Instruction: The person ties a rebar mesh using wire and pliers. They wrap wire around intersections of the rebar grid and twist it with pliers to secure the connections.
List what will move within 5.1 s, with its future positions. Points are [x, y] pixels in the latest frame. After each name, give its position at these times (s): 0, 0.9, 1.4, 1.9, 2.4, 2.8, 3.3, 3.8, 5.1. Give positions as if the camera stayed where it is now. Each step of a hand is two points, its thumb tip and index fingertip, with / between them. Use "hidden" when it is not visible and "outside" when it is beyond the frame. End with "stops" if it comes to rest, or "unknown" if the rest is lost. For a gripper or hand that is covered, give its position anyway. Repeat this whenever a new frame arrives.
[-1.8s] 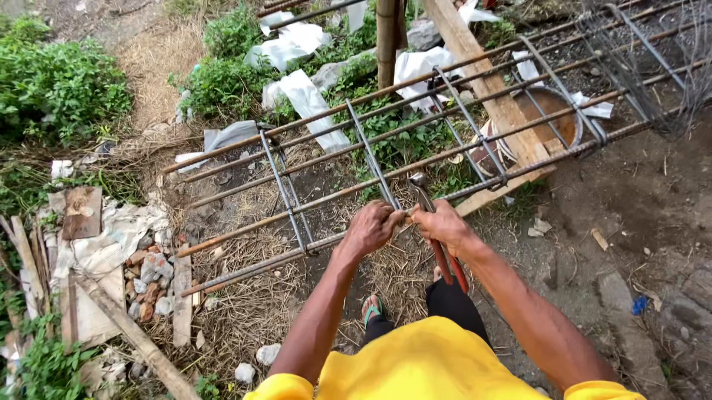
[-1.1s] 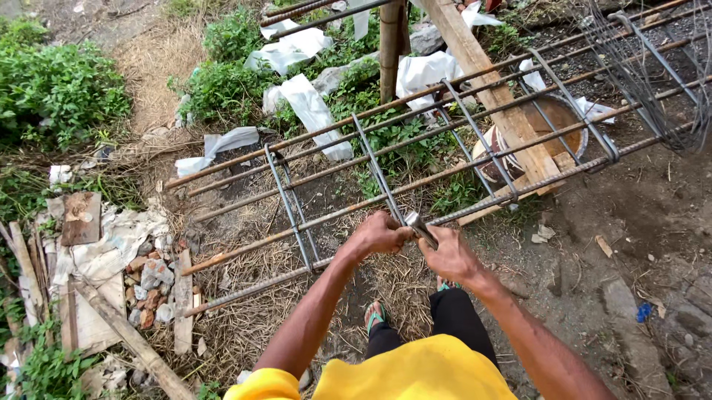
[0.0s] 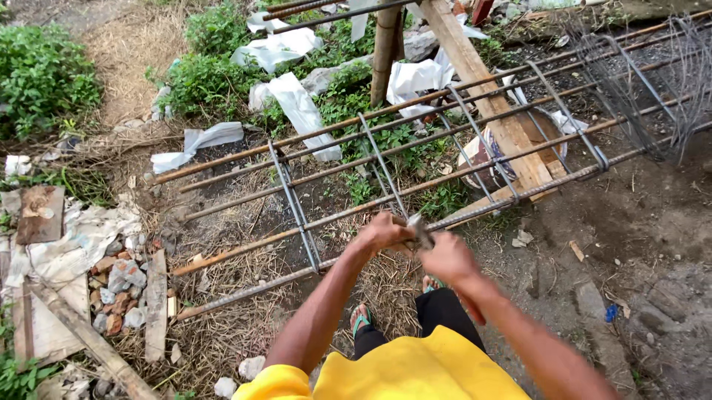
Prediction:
red-handled pliers: [445, 267] [431, 251] [435, 290] [458, 260] [459, 259] [467, 243] [449, 307] [508, 278] [460, 305]
thin piece of tie wire: [407, 233] [404, 241] [412, 247] [422, 238] [430, 234] [434, 232] [420, 257] [415, 259] [421, 262]
left hand: [411, 232]/[410, 233] [406, 243]/[400, 249] [407, 244]/[404, 245] [412, 248]/[405, 244] [416, 242]/[425, 237] [419, 250]/[429, 243] [430, 249]/[432, 251] [413, 258]/[423, 266] [415, 260]/[423, 271]
right hand: [415, 251]/[430, 259] [429, 267]/[422, 255] [418, 268]/[414, 269] [440, 237]/[444, 240] [442, 234]/[441, 235] [443, 226]/[445, 225] [434, 312]/[410, 281] [491, 263]/[479, 247] [463, 313]/[433, 290]

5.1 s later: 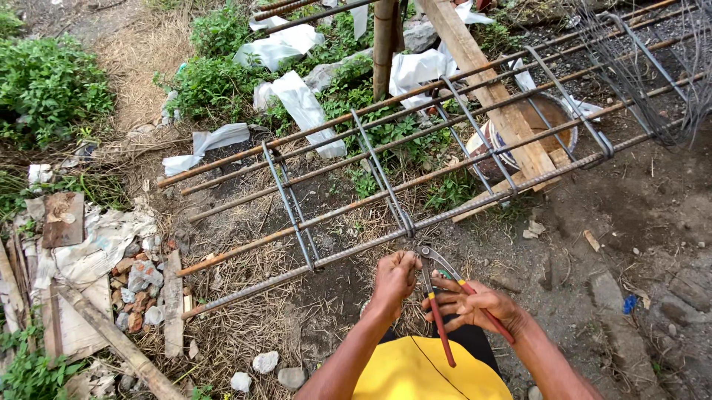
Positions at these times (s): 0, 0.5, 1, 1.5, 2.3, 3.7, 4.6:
red-handled pliers: [456, 298] [453, 300] [445, 301] [453, 299] [451, 300] [471, 274] [450, 292]
thin piece of tie wire: [416, 256] [412, 254] [413, 245] [415, 245] [415, 245] [417, 238] [412, 242]
left hand: [411, 254]/[418, 265] [409, 260]/[419, 272] [441, 252]/[432, 263] [435, 242]/[441, 247] [451, 249]/[451, 264] [470, 242]/[474, 252] [457, 257]/[455, 271]
right hand: [459, 306]/[429, 283] [450, 314]/[441, 294] [444, 318]/[436, 306] [445, 317]/[467, 314] [444, 331]/[464, 322] [519, 310]/[501, 277] [458, 328]/[477, 317]

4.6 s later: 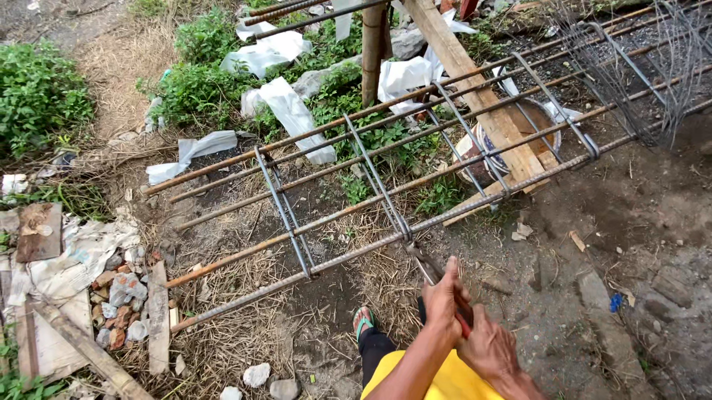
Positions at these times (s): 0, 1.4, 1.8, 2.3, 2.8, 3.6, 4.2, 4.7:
red-handled pliers: [447, 296] [449, 298] [451, 291] [442, 299] [442, 293] [457, 318] [501, 270] [490, 233]
thin piece of tie wire: [409, 246] [411, 249] [411, 244] [412, 251] [409, 247] [444, 299] [420, 247] [454, 204]
left hand: [454, 260]/[452, 274] [453, 263]/[451, 271] [462, 259]/[446, 263] [445, 270]/[451, 280] [441, 263]/[454, 272] [452, 301]/[460, 307] [416, 246]/[424, 242] [461, 201]/[466, 198]
right hand: [455, 332]/[474, 320] [469, 330]/[443, 343] [468, 332]/[468, 323] [473, 328]/[429, 329] [440, 327]/[452, 346] [469, 295]/[456, 314] [536, 270]/[468, 246] [468, 237]/[467, 239]

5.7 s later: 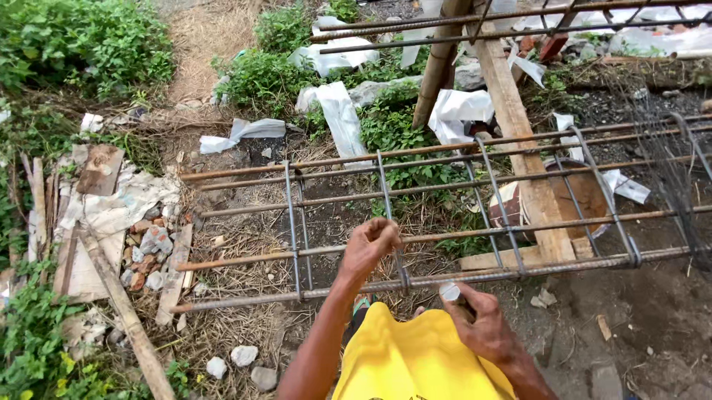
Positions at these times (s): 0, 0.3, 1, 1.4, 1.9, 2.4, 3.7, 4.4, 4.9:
red-handled pliers: [467, 314] [470, 311] [433, 266] [434, 266] [431, 267] [433, 266] [414, 258] [432, 259] [428, 264]
thin piece of tie wire: [395, 231] [395, 228] [395, 224] [395, 223] [397, 227] [398, 229] [380, 231] [398, 238] [398, 241]
left hand: [394, 231]/[397, 230] [396, 220]/[386, 243] [398, 219]/[385, 198] [392, 222]/[394, 206] [399, 223]/[395, 231] [394, 219]/[383, 211] [379, 214]/[382, 223] [391, 230]/[394, 238] [396, 239]/[394, 237]
right hand: [446, 304]/[444, 305] [462, 313]/[455, 304] [420, 269]/[420, 257] [417, 259]/[407, 257] [420, 266]/[408, 261] [414, 256]/[405, 256] [403, 260]/[407, 246] [411, 245]/[409, 251] [406, 246]/[407, 252]

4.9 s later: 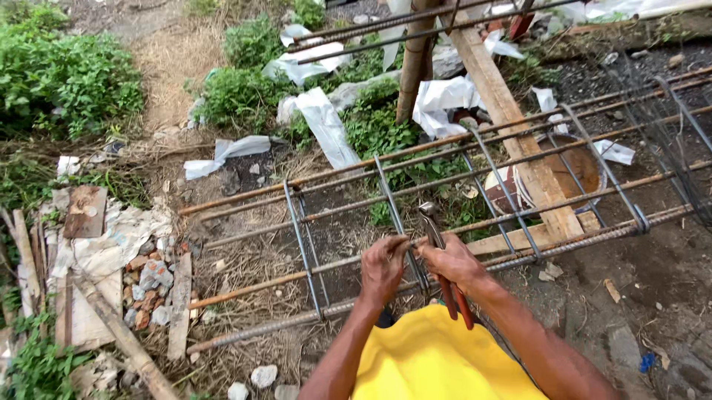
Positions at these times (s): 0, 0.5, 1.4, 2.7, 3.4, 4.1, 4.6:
red-handled pliers: [445, 264] [448, 261] [448, 255] [448, 251] [433, 239] [427, 231] [436, 251]
thin piece of tie wire: [411, 244] [414, 241] [413, 239] [408, 248] [395, 241] [403, 240] [403, 245]
left hand: [408, 243]/[406, 241] [414, 239]/[395, 230] [414, 239]/[407, 255] [406, 255]/[408, 251] [406, 254]/[408, 248] stops
right hand: [420, 249]/[422, 255] [425, 247]/[423, 256] [422, 243]/[422, 248] [429, 251]/[423, 250] [424, 249]/[399, 252] [409, 238]/[408, 235] [422, 249]/[423, 252]

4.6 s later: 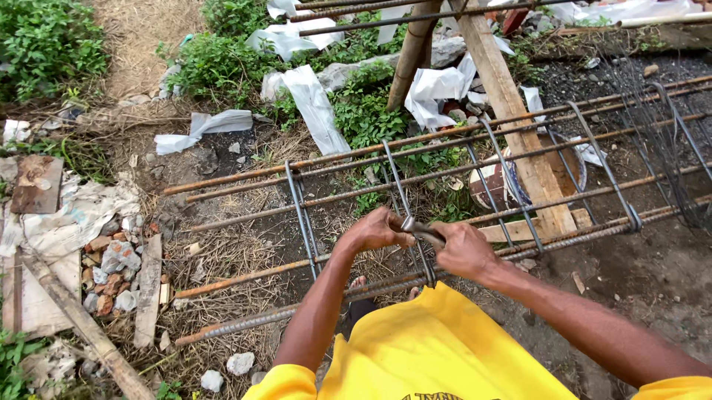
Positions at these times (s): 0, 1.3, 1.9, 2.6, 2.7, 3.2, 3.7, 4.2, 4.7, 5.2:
red-handled pliers: [445, 242] [653, 101] [615, 132] [470, 198] [469, 198] [489, 219] [473, 222] [468, 210] [471, 214] [470, 207]
left hand: [414, 242]/[410, 236] [406, 226]/[403, 232] [401, 221]/[404, 229] [403, 218]/[409, 232] [404, 218]/[410, 232] [424, 222]/[428, 234] [470, 229]/[463, 227] [462, 220]/[454, 208] [463, 214]/[465, 207] [470, 221]/[468, 200]
right hand: [432, 240]/[431, 243] [665, 107]/[668, 119] [632, 141]/[597, 133] [479, 213]/[453, 199] [477, 215]/[449, 200] [483, 229]/[478, 221] [484, 241]/[493, 231] [482, 204]/[473, 174] [476, 226]/[500, 214] [481, 220]/[480, 170]

